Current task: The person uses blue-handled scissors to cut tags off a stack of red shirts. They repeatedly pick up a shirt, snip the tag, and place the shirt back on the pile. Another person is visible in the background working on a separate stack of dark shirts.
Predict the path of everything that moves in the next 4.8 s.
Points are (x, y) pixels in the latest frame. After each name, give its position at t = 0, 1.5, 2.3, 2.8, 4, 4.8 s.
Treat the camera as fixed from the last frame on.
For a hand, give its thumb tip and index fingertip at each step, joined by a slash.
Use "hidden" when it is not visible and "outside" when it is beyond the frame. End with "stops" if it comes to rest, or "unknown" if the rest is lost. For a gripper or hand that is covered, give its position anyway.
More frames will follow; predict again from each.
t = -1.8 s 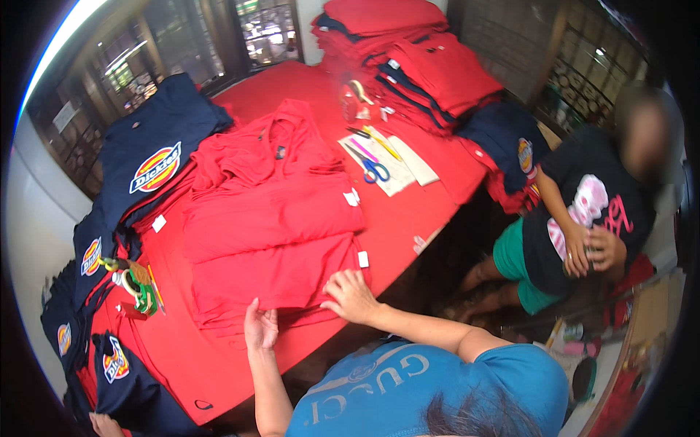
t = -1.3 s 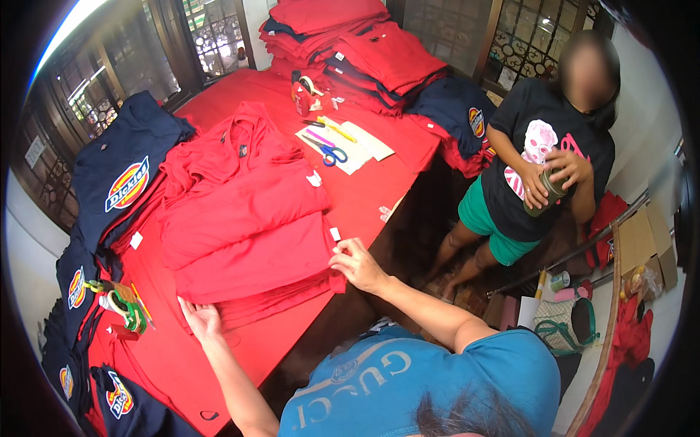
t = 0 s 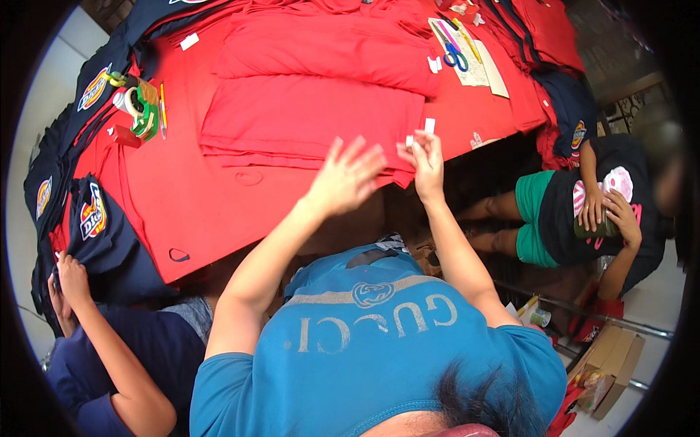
left hand: (372, 185)/(382, 161) (327, 173)/(329, 155) (337, 168)/(332, 135) (204, 134)/(191, 133) (201, 103)/(205, 113) (188, 122)/(195, 122)
right hand: (415, 143)/(419, 131) (324, 133)/(330, 127) (385, 180)/(396, 152) (413, 156)/(423, 152) (436, 109)/(435, 113) (432, 105)/(431, 116)

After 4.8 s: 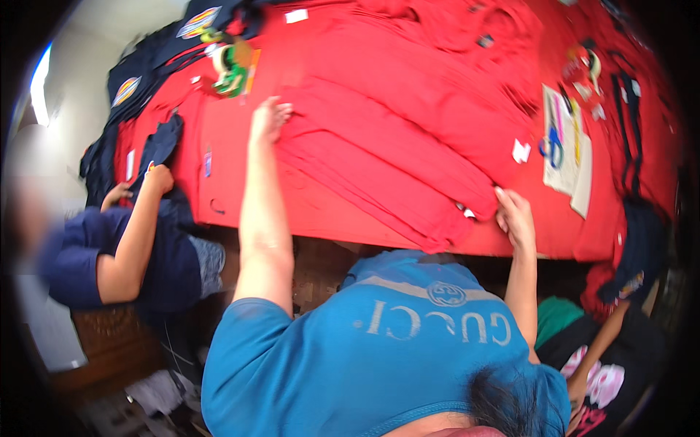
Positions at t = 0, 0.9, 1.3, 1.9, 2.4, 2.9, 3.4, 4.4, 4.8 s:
red shirt: (388, 153) (376, 159) (411, 110) (342, 213) (258, 222) (395, 118) (431, 110) (595, 29) hidden
bundle of red shirts: (427, 76) (426, 53) outside outside (424, 62) stops
left hand: (271, 97)/(279, 97) (290, 124)/(289, 112) (332, 131)/(329, 122) (130, 325)/(140, 305) (229, 272)/(213, 184) (247, 52)/(232, 36) (403, 165)/(385, 163) unknown
right hand: (499, 190)/(494, 199) (371, 86)/(371, 54) unknown

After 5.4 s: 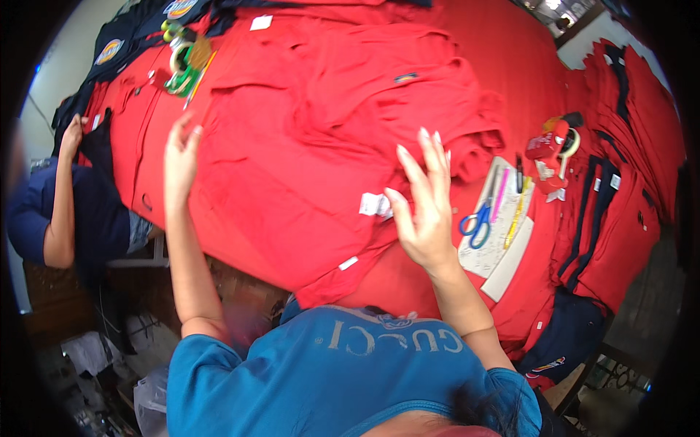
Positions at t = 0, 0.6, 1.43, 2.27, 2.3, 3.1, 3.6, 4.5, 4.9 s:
blue-handled scissors: (482, 213) (482, 213) (482, 213) (491, 218) (485, 218) (373, 237) (370, 242) (254, 128) (257, 128)
bundle of red shirts: (366, 120) (371, 73) (366, 84) stops
red shirt: hidden (289, 162) (289, 162) (288, 169) (290, 171) (293, 164) (308, 169) (287, 176) (281, 174)
left hand: (199, 127)/(194, 113) (232, 132)/(220, 115) (298, 222)/(283, 226) (302, 203)/(297, 207) (305, 215)/(295, 217) (287, 193)/(318, 196) (277, 150)/(293, 146) (228, 112)/(231, 100) (231, 110)/(233, 96)
right hand: (394, 189)/(403, 149) (356, 96)/(365, 74) (489, 223)/(496, 215) (479, 228)/(489, 216) (474, 231)/(483, 215) (360, 269)/(376, 237) (359, 266)/(375, 234) (259, 154)/(263, 124) (260, 150)/(264, 122)

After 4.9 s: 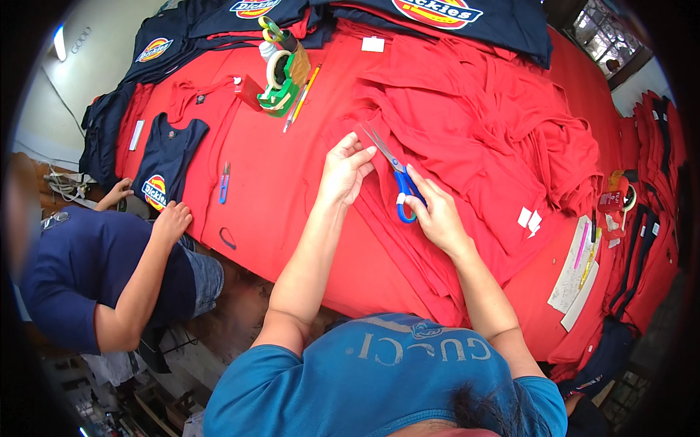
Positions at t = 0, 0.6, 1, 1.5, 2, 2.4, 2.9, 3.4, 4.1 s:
blue-handled scissors: (399, 173) (401, 170) (408, 169) (402, 168) (467, 264) (556, 214) (561, 169) (576, 128) (501, 236)
bundle of red shirts: (498, 137) (498, 137) (498, 137) (498, 137) (498, 137) (498, 137) (498, 137) (520, 121) (511, 151)
red shirt: (416, 224) (415, 224) (419, 226) (416, 227) (408, 202) (446, 180) (453, 152) (500, 131) (490, 156)
left hand: (372, 147)/(371, 129) (374, 157)/(368, 136) (356, 132)/(354, 127) (371, 140)/(368, 133) (321, 144)/(319, 140) (372, 50)/(374, 40) (395, 54)/(389, 44) (479, 29)/(467, 16) (407, 215)/(390, 223)
right hand: (409, 200)/(412, 168) (414, 194)/(412, 169) (418, 193)/(419, 163) (412, 196)/(412, 169) (473, 298)/(480, 260) (545, 244)/(562, 210) (551, 197)/(569, 164) (571, 152)/(582, 128) (496, 260)/(510, 229)

